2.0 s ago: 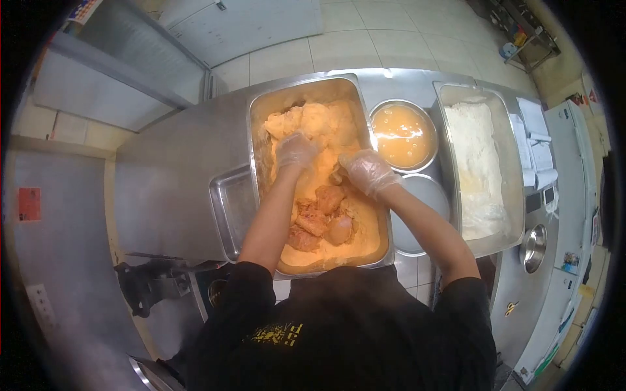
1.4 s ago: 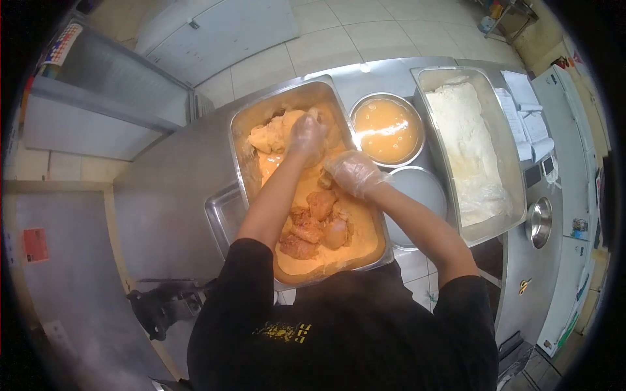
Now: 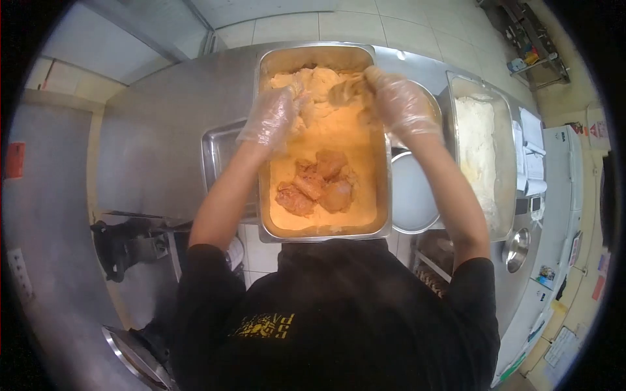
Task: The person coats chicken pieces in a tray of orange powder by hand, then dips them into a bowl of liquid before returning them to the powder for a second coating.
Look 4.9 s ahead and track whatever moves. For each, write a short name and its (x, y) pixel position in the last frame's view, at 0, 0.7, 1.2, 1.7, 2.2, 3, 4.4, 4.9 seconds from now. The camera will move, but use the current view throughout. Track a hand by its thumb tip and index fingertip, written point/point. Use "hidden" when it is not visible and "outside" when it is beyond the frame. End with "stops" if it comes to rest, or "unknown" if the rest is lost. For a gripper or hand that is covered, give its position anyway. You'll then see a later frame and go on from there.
bunch of coated chicken pieces: (350, 94) (409, 115) (412, 117) (411, 108) (424, 113) (432, 118) (437, 108) (436, 105)
bunch of coated chicken pieces: (294, 109) (304, 111) (322, 119) (375, 105) (422, 92) (400, 110) (411, 107) (417, 105)
left hand: (305, 97)/(296, 99) (314, 102)/(301, 98) (334, 106)/(321, 101) (400, 79)/(384, 76) (439, 81)/(427, 76) (410, 113)/(404, 105) (423, 104)/(412, 100) (425, 101)/(417, 97)
right hand: (369, 91)/(374, 87) (413, 107)/(419, 105) (415, 104)/(417, 104) (415, 99)/(417, 100) (435, 109)/(435, 108) (440, 112)/(440, 114) (447, 104)/(447, 106) (446, 100)/(445, 100)

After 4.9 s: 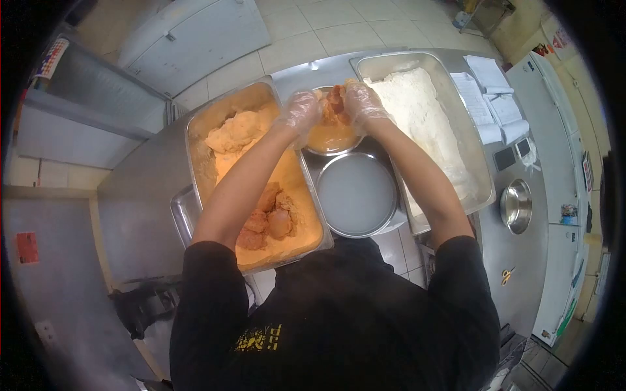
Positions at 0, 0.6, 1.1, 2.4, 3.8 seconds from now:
left hand: (323, 103)/(317, 103) (323, 101)/(317, 103) (319, 95)/(315, 95) (312, 93)/(311, 93) (314, 94)/(313, 94)
right hand: (344, 91)/(348, 91) (337, 88)/(342, 88) (335, 84)/(340, 86) (326, 87)/(331, 87) (335, 85)/(344, 85)

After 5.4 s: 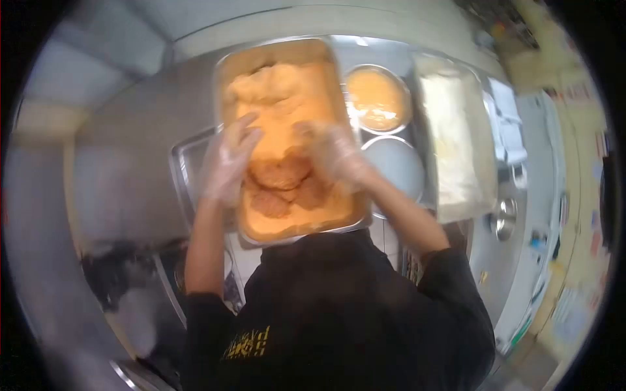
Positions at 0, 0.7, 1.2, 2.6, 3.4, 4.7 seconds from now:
bunch of coated chicken pieces: (284, 81) (284, 81) (284, 81) (307, 118) (327, 130) (321, 131)
left hand: (260, 136)/(259, 125) (314, 141)/(311, 136) (265, 102)/(262, 100) (290, 114)/(287, 104) (310, 75)/(305, 67) (300, 100)/(291, 110)
right hand: (312, 131)/(302, 131) (350, 85)/(323, 85) (288, 84)/(301, 69) (306, 116)/(309, 114) (329, 124)/(333, 121) (325, 129)/(324, 121)

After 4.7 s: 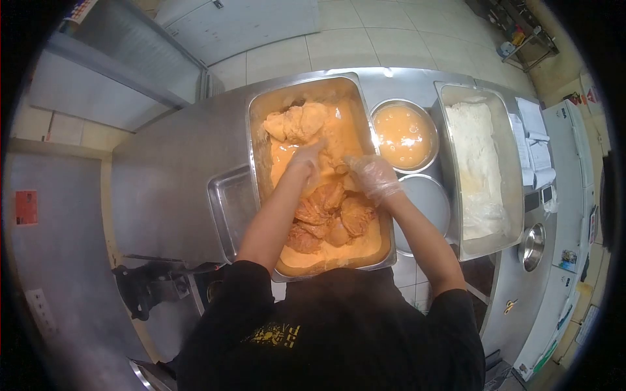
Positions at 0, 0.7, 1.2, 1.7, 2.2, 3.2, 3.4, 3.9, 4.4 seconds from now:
bunch of coated chicken pieces: (303, 122) (303, 122) (307, 166) (306, 162) (305, 163) (305, 158) (306, 154) (305, 155) (307, 138)
left hand: (329, 140)/(321, 148) (322, 131)/(317, 138) (312, 169)/(296, 164) (310, 167)/(296, 161) (313, 166)/(302, 164) (300, 160)/(295, 159) (303, 145)/(298, 142) (305, 136)/(300, 131) (328, 130)/(313, 127)

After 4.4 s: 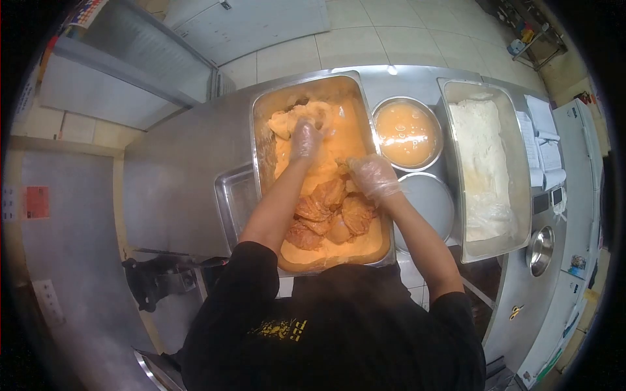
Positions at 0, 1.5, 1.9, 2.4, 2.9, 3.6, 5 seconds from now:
bunch of coated chicken pieces: (347, 172) (342, 154) (399, 121) (412, 128) (408, 140) (421, 126) (433, 126)
bunch of coated chicken pieces: (313, 137) (300, 126) (295, 123) (315, 123) (344, 121) (406, 111) (401, 130)
left hand: (330, 128)/(316, 125) (303, 126)/(299, 115) (302, 101)/(302, 97) (317, 96)/(317, 88) (351, 88)/(349, 80) (414, 90)/(410, 86) (411, 125)/(406, 120)
right hand: (354, 172)/(357, 169) (348, 160)/(348, 150) (401, 111)/(402, 108) (417, 121)/(418, 118) (407, 143)/(406, 140) (426, 122)/(426, 120) (436, 125)/(437, 119)

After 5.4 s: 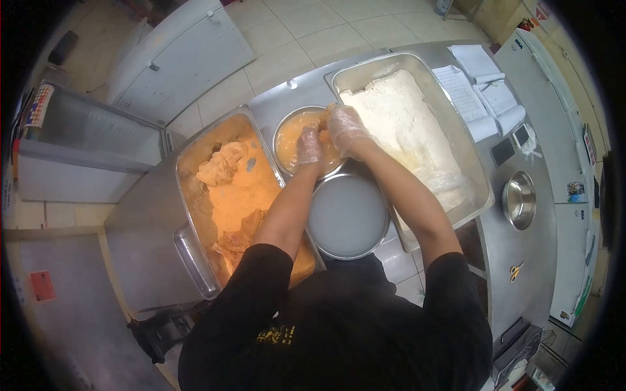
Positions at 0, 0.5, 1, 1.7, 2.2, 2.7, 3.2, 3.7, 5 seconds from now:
bunch of coated chicken pieces: (328, 128) (319, 125) (316, 119) (310, 119) (308, 125) (306, 124) (305, 127) (309, 133) (213, 163)
bunch of coated chicken pieces: (310, 143) (307, 147) (294, 139) (294, 141) (294, 139) (293, 139) (293, 139) (298, 142) hidden
left hand: (321, 133)/(319, 129) (309, 121)/(308, 120) (293, 112)/(292, 109) (291, 112)/(293, 107) (292, 113)/(294, 107) (290, 115)/(292, 109) (292, 115)/(294, 110) (294, 132)/(297, 124) (304, 133)/(303, 133)
right hand: (332, 119)/(331, 117) (324, 115)/(322, 115) (321, 117)/(319, 112) (316, 110)/(315, 103) (314, 109)/(310, 108) (312, 116)/(310, 113) (312, 115)/(311, 112) (310, 123)/(310, 123) (207, 162)/(207, 153)

